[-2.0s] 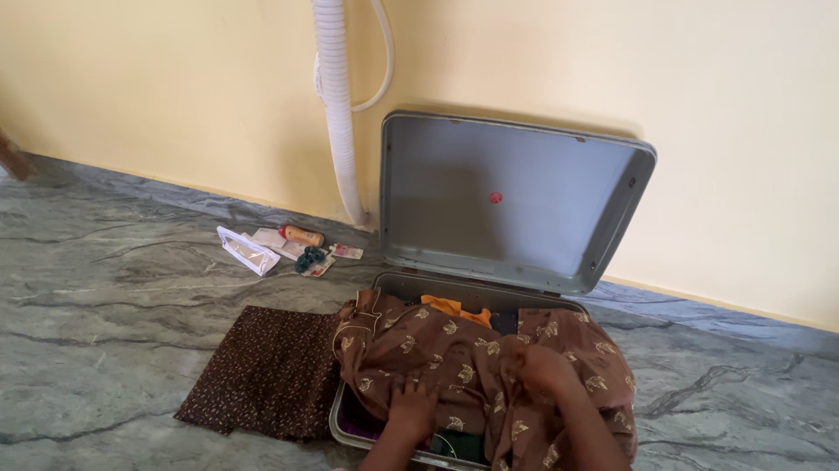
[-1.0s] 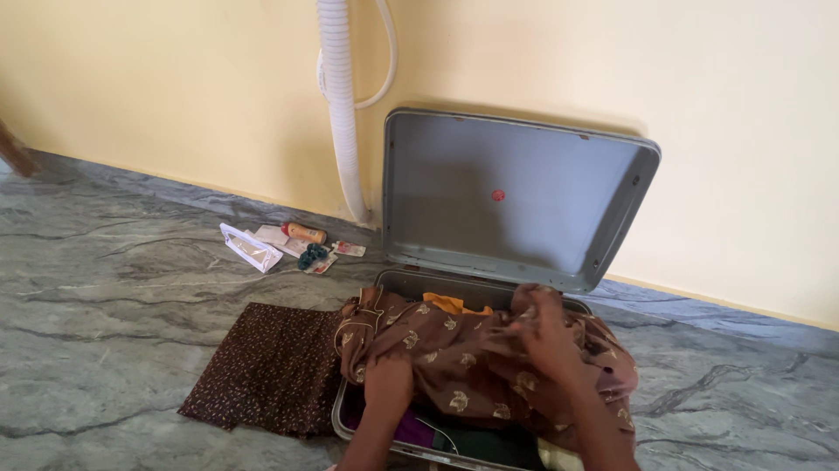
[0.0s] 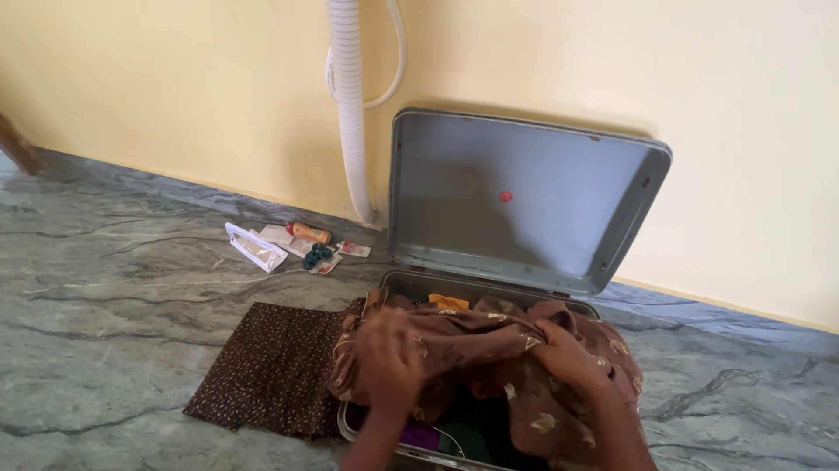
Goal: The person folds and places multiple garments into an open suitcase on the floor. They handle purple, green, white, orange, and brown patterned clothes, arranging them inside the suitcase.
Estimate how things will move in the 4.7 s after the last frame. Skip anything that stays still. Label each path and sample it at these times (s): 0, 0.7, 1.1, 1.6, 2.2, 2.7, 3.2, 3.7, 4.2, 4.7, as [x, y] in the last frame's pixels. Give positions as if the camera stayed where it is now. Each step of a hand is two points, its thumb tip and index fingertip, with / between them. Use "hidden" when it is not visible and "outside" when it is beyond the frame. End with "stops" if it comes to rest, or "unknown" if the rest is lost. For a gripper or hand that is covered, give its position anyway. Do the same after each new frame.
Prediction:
brown shirt with cream leaf print: [496, 353] [493, 360] [494, 363] [497, 367] [488, 343] [470, 346] [469, 361] [522, 338] [520, 372] [525, 370]
left hand: [409, 333]/[395, 312] [483, 397]/[480, 348] [497, 422]/[488, 391] [487, 414]/[471, 380] [428, 342]/[438, 342] [356, 329]/[356, 303] [357, 378]/[345, 359] [609, 369]/[607, 346] [470, 458]/[456, 399] [451, 394]/[460, 394]
right hand: [527, 343]/[520, 333] [563, 322]/[580, 312] [509, 382]/[526, 369] [529, 338]/[517, 330] [583, 322]/[571, 308] [574, 375]/[563, 351] [587, 368]/[579, 352] [538, 388]/[525, 383] [539, 395]/[528, 392] [546, 397]/[532, 392]

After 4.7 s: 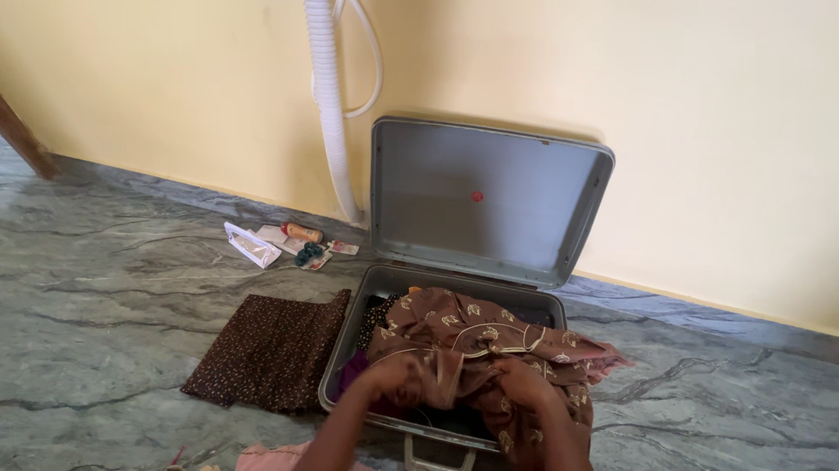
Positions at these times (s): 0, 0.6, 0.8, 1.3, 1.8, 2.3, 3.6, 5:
brown shirt with cream leaf print: [482, 353] [483, 340] [483, 339] [484, 343] [461, 349] [462, 373] stops
left hand: [415, 377]/[424, 377] [395, 341]/[377, 336] [400, 351]/[375, 343] [383, 318]/[387, 319] [321, 245]/[324, 231] [383, 381]/[353, 349] [363, 373]/[366, 350] [375, 407]/[364, 399]
right hand: [500, 377]/[489, 373] [506, 372]/[497, 369] [505, 371]/[496, 369] [505, 363]/[496, 364] [602, 327]/[591, 322] [591, 331]/[586, 327] [562, 344]/[565, 332] [549, 356]/[572, 341]

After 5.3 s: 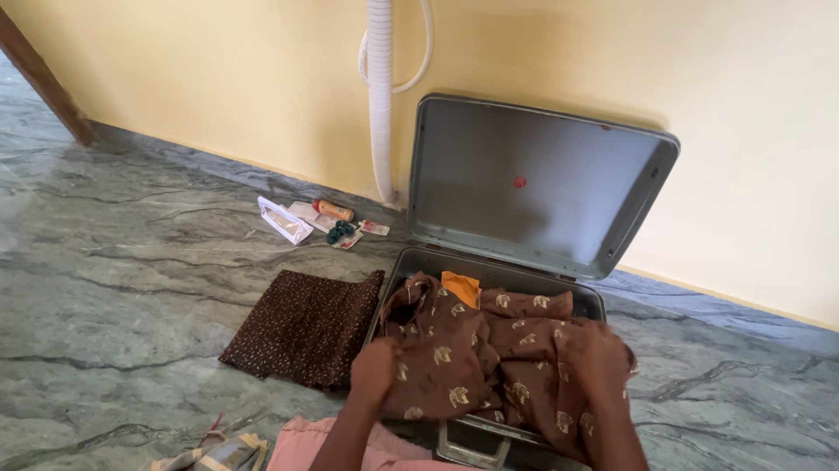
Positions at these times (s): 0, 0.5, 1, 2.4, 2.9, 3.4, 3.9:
brown shirt with cream leaf print: [496, 358] [487, 341] [496, 343] [486, 348] [497, 231] [479, 315] [463, 313]
left hand: [398, 355]/[398, 351] [336, 315]/[338, 310] [327, 312]/[329, 308] [361, 293]/[360, 294] [326, 122]/[333, 121] [394, 312]/[402, 307] [402, 339]/[413, 321]
right hand: [565, 340]/[579, 321] [538, 338]/[538, 334] [648, 327]/[655, 322] [590, 304]/[588, 308] [659, 172]/[656, 162] [497, 335]/[492, 326] [445, 344]/[452, 329]

